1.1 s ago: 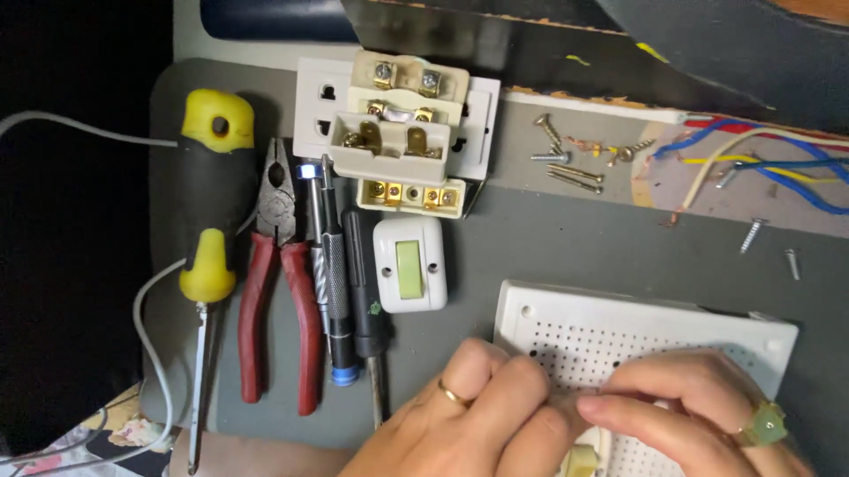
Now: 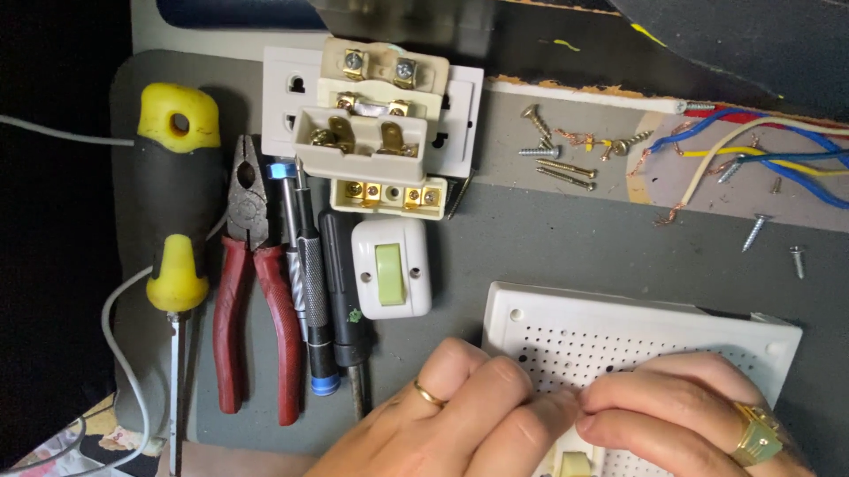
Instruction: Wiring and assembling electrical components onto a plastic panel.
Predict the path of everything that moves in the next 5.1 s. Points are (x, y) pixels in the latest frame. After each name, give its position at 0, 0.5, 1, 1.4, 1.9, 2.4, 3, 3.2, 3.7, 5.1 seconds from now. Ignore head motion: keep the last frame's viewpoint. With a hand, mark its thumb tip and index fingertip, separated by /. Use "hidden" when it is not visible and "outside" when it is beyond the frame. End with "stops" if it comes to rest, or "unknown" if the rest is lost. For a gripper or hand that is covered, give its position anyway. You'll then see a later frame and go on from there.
white rocker switch with yellowish button: (574, 461) (574, 470) (573, 470) (573, 470) (573, 470) outside outside (565, 476) (545, 470) outside
left hand: (559, 452)/(575, 390) (543, 450)/(571, 389) (538, 444)/(567, 394) (540, 444)/(569, 389) (537, 446)/(563, 390) (532, 453)/(557, 390) (530, 453)/(547, 396) (535, 472)/(556, 396) outside (659, 335)/(688, 389)
right hand: (618, 419)/(574, 413) (620, 426)/(576, 422) (622, 420)/(572, 423) (626, 428)/(572, 426) (619, 418)/(575, 431) (614, 430)/(583, 428) (632, 440)/(574, 421) outside/(577, 419) outside/(566, 446) outside

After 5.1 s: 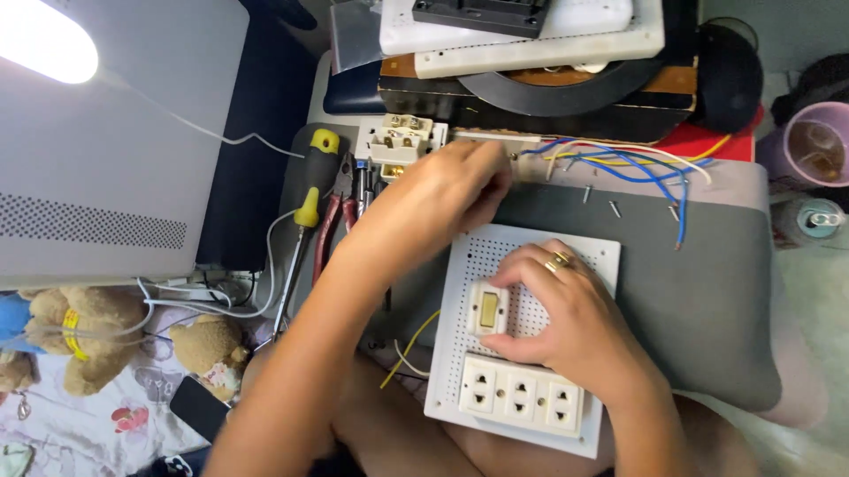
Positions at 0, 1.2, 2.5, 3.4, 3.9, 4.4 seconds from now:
left hand: (490, 187)/(488, 190) (452, 282)/(455, 294) (443, 276)/(467, 297) (446, 269)/(465, 287) (418, 246)/(431, 291) (457, 415)/(443, 441)
right hand: (486, 338)/(501, 293) (507, 312)/(500, 305) (503, 297)/(495, 295) (501, 290)/(495, 292) (477, 328)/(498, 291) (477, 341)/(505, 289)

